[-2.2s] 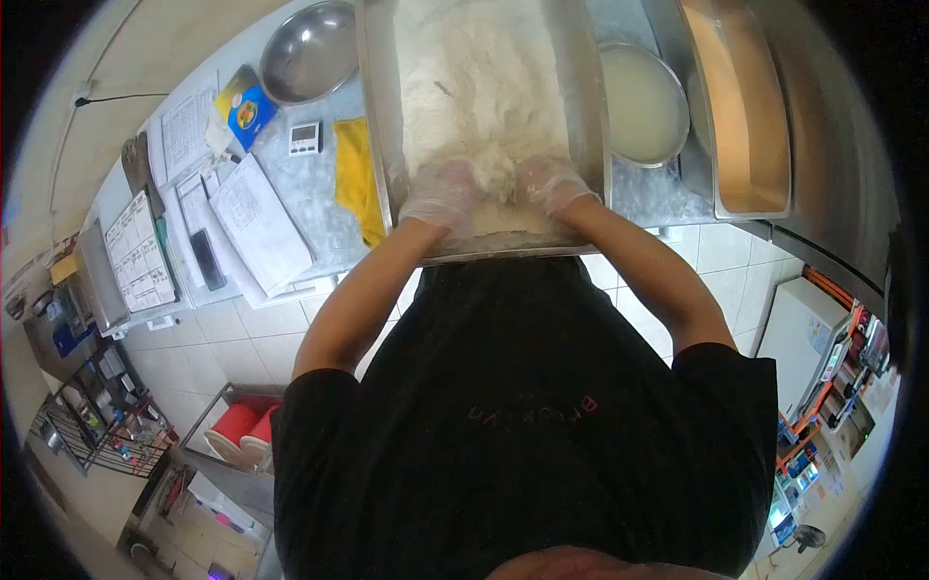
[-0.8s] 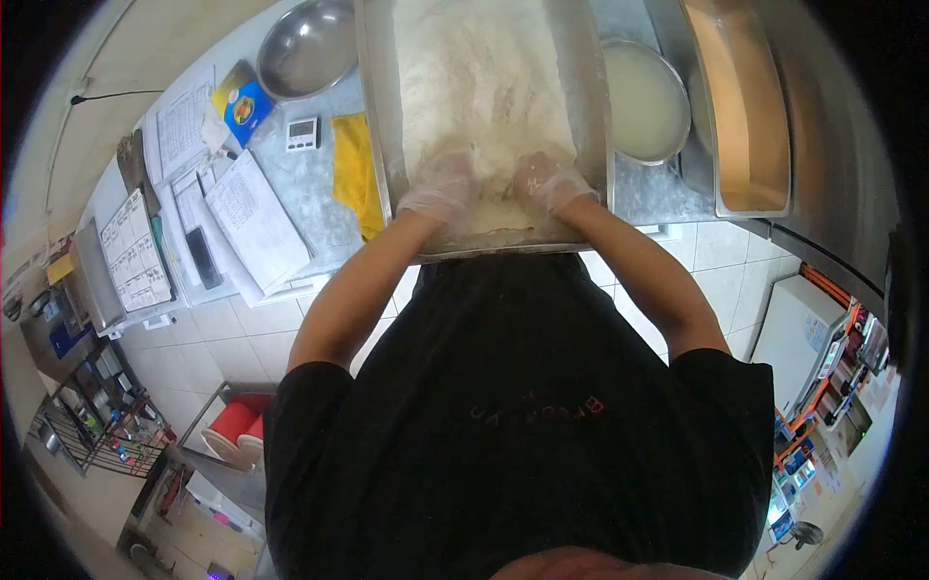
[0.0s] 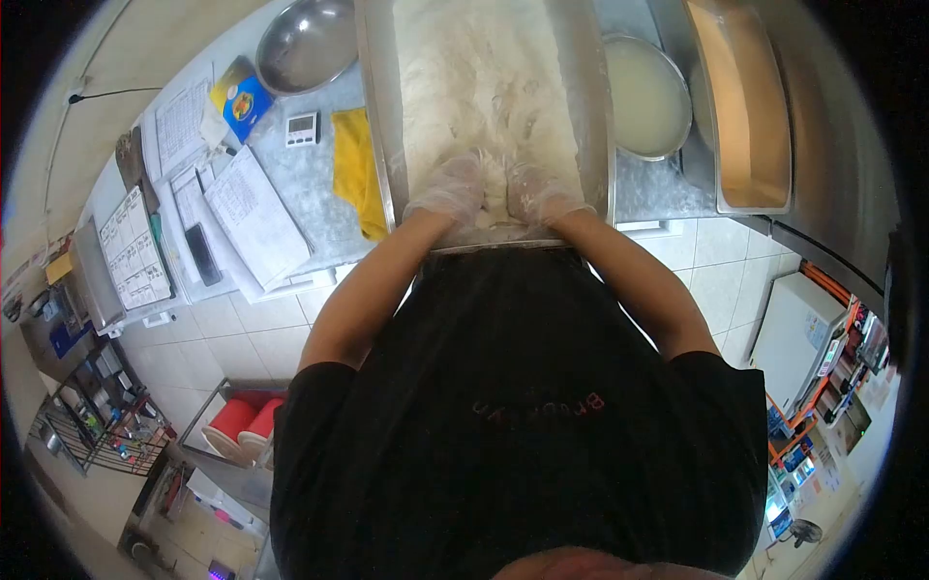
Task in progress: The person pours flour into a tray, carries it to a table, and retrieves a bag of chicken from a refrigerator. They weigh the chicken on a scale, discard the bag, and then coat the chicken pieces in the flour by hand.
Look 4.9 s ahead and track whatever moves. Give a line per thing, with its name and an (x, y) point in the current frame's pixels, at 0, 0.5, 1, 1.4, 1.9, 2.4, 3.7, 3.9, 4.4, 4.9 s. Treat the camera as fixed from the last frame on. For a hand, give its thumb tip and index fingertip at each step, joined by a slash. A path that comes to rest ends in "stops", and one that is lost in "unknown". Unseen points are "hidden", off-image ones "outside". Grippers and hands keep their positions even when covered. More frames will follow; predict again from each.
flour-coated chicken pieces: (493, 181) (495, 163) (503, 142) (501, 168) (495, 158) (498, 177) (503, 179) (496, 170) (493, 151) (499, 164)
left hand: (475, 180)/(473, 169) (473, 185)/(459, 166) (513, 166)/(477, 123) (496, 189)/(474, 168) (474, 174)/(468, 170) (466, 186)/(461, 166) (466, 184)/(460, 175) (467, 181)/(463, 175) (485, 158)/(469, 153) (472, 183)/(467, 175)
right hand: (514, 194)/(516, 177) (525, 154)/(522, 136) (521, 140)/(523, 114) (520, 161)/(504, 126) (526, 165)/(530, 161) (518, 172)/(521, 170) (529, 184)/(529, 170) (524, 179)/(527, 166) (505, 154)/(501, 148) (519, 172)/(523, 168)

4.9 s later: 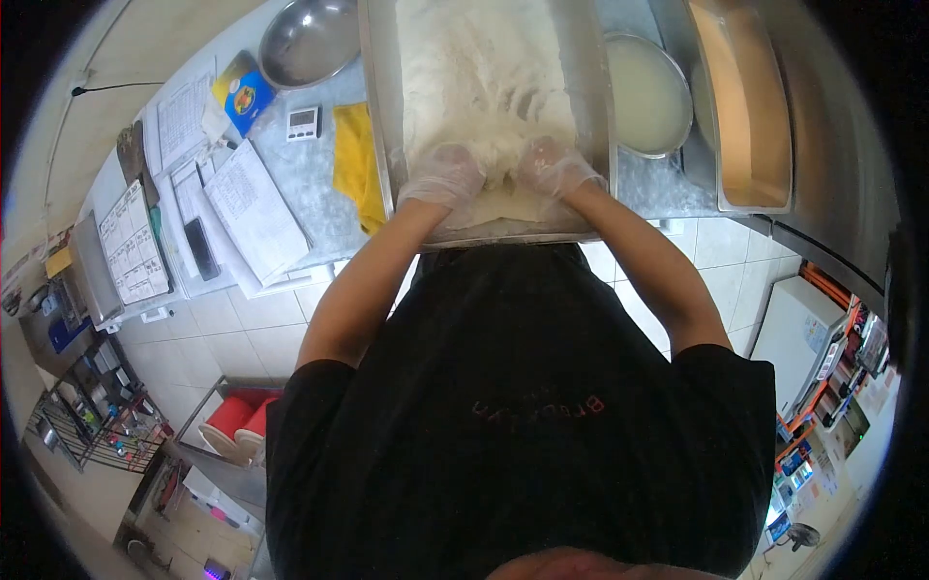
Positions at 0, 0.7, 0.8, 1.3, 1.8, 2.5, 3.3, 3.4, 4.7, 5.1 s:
flour-coated chicken pieces: (499, 159) (502, 150) (495, 124) (496, 170) (500, 169) (499, 136) hidden hidden hidden hidden
left hand: (472, 178)/(468, 169) (473, 147)/(458, 137) (486, 147)/(467, 134) (477, 186)/(469, 179) (474, 180)/(475, 172) (479, 130)/(479, 112) (498, 117)/(497, 126) (495, 120)/(496, 125) (455, 4)/outside (466, 21)/(540, 46)
right hand: (520, 168)/(524, 164) (521, 153)/(522, 149) (519, 140)/(515, 135) (518, 181)/(516, 160) (519, 182)/(527, 165) (511, 117)/(504, 105) (576, 93)/(515, 99) (584, 97)/(519, 101) (626, 128)/(603, 123) (563, 70)/(546, 70)

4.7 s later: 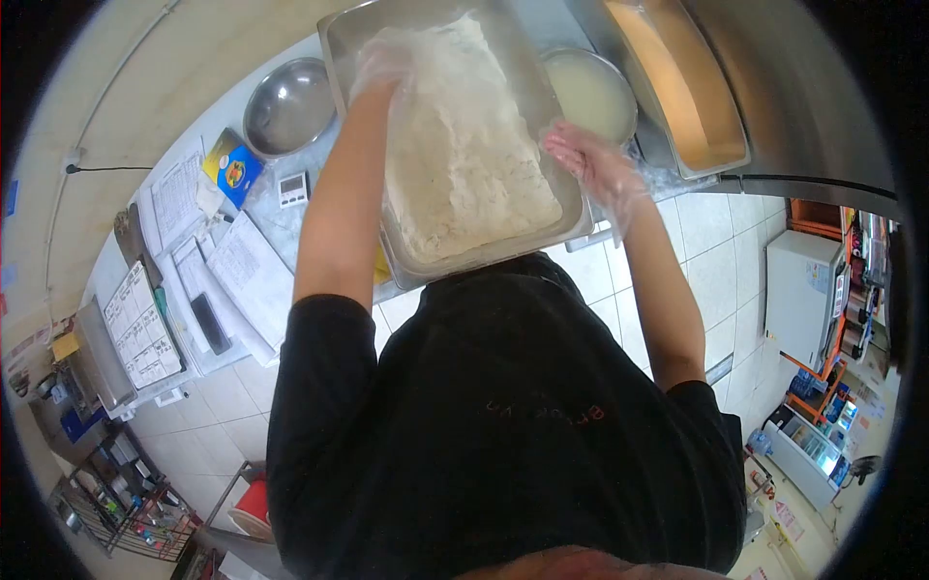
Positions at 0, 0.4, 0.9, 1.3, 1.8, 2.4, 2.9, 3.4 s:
left hand: (408, 57)/(404, 54) (422, 64)/(484, 72) (361, 78)/(411, 75) (313, 112)/(334, 100) (444, 122)/(443, 94) (655, 443)/(668, 411) (680, 482)/(673, 462) (654, 526)/(644, 521)
right hand: (575, 126)/(556, 129) (508, 89)/(495, 94) (461, 73)/(461, 80) (480, 24)/(492, 31) (437, 152)/(451, 112) (701, 379)/(707, 355) (651, 515)/(655, 511) (643, 551)/(643, 551)

